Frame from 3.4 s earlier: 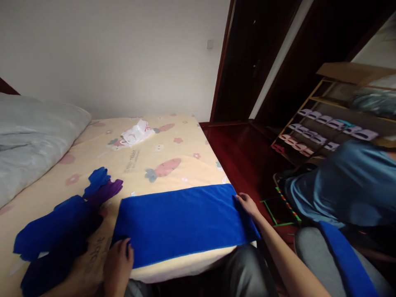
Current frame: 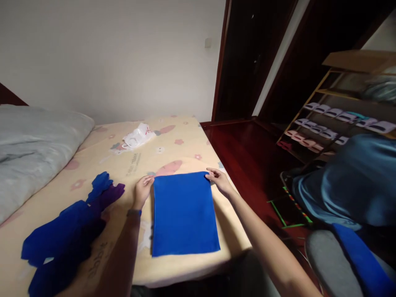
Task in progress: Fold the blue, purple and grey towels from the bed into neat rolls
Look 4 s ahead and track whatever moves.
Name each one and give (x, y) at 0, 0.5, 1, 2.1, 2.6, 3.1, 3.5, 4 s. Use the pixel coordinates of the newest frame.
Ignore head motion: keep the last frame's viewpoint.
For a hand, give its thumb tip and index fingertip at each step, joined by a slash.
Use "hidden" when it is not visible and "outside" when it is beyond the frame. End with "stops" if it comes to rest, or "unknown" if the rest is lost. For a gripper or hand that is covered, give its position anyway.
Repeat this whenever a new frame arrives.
blue towel: (184, 213) (183, 215) (183, 218) (185, 227) (187, 229) (187, 227) stops
left hand: (155, 181)/(155, 183) (156, 246)/(154, 254) (155, 257)/(151, 262) (153, 271)/(160, 263) (160, 195)/(161, 197) (160, 192)/(161, 192) (163, 239)/(160, 242) (156, 263)/(153, 274)
right hand: (207, 178)/(208, 173) (216, 237)/(220, 242) (215, 240)/(220, 240) (228, 257)/(220, 251) (201, 186)/(202, 186) (204, 183)/(204, 185) (216, 223)/(215, 223) (223, 250)/(223, 249)

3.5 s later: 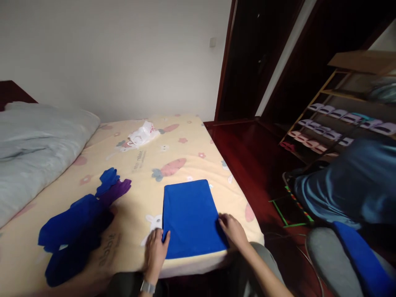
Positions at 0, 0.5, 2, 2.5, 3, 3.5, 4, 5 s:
left hand: (168, 230)/(165, 233) (162, 251)/(160, 261) (163, 240)/(163, 237) (163, 239)/(163, 235) (164, 241)/(163, 235) (190, 254)/(191, 235) (167, 256)/(171, 238) (156, 255)/(167, 244)
right hand: (219, 217)/(218, 216) (226, 242)/(226, 240) (220, 233)/(220, 231) (223, 223)/(220, 223) (223, 226)/(222, 222) (194, 254)/(191, 234) (218, 241)/(212, 226) (231, 242)/(218, 231)

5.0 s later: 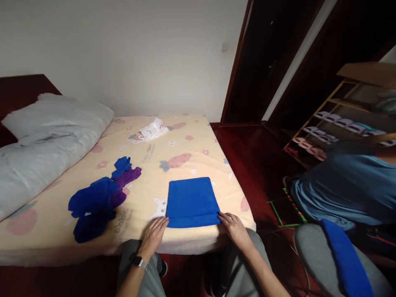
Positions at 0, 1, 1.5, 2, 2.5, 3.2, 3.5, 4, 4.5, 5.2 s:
left hand: (162, 227)/(172, 221) (168, 218)/(168, 210) (167, 218)/(167, 213) (179, 222)/(184, 211) (180, 224)/(182, 210) (167, 212)/(168, 208) (168, 210)/(167, 205) (167, 207)/(168, 202) (184, 217)/(187, 205) (168, 208)/(170, 202)
right hand: (227, 225)/(216, 215) (222, 211)/(219, 207) (221, 211)/(218, 207) (216, 216)/(211, 203) (210, 222)/(206, 208) (221, 207)/(218, 204) (221, 207)/(218, 205) (219, 207)/(216, 202) (208, 217)/(204, 205) (216, 206)/(213, 198)

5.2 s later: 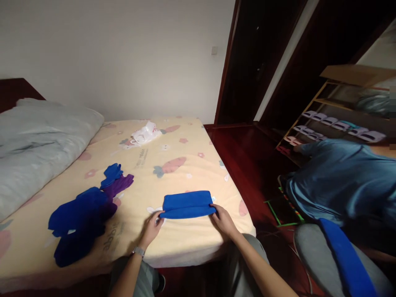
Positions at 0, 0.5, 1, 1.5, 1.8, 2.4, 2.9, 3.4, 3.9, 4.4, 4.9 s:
left hand: (162, 218)/(164, 212) (165, 209)/(164, 201) (176, 207)/(182, 198) (166, 203)/(170, 198) (166, 199)/(168, 194) (171, 215)/(178, 206) (164, 219)/(173, 213) (168, 215)/(173, 213) (172, 216)/(175, 215) (173, 212)/(180, 203) (173, 207)/(180, 201)
right hand: (214, 213)/(210, 204) (212, 200)/(212, 195) (201, 207)/(195, 196) (208, 200)/(205, 195) (212, 194)/(209, 190) (210, 208)/(201, 199) (218, 210)/(210, 204) (210, 209)/(207, 207) (209, 209)/(208, 205) (207, 205)/(200, 197) (209, 201)/(203, 199)

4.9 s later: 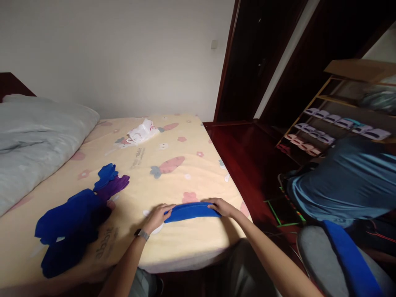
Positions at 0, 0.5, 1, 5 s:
blue towel: (191, 211) (190, 210) (193, 208) (321, 246)
blue towel: (106, 175) (106, 175) (106, 175) (116, 170)
left hand: (170, 211)/(177, 205) (169, 219)/(176, 209) (167, 210)/(171, 202) (117, 171)/(112, 171)
right hand: (208, 205)/(202, 202) (213, 214)/(205, 203) (219, 206)/(213, 202) (231, 228)/(232, 228)

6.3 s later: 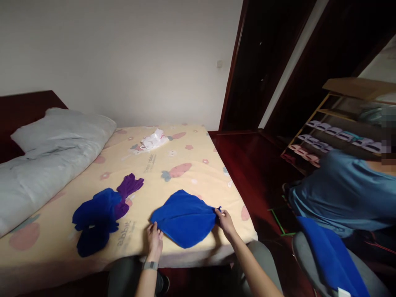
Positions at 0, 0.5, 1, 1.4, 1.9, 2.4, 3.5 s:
blue towel: (184, 218) (184, 224) (185, 224) (187, 221) (193, 236) (201, 269) (187, 211)
left hand: (157, 219)/(154, 223) (185, 252)/(177, 240) (182, 249)/(180, 239) (191, 243)/(191, 236) (183, 240)/(185, 236) outside/(187, 288) (143, 188)/(145, 189)
right hand: (216, 209)/(221, 214) (214, 231)/(217, 230) (216, 237)/(219, 226) (192, 260)/(193, 240) (198, 251)/(201, 239) (253, 287)/(236, 279) (229, 179)/(231, 185)

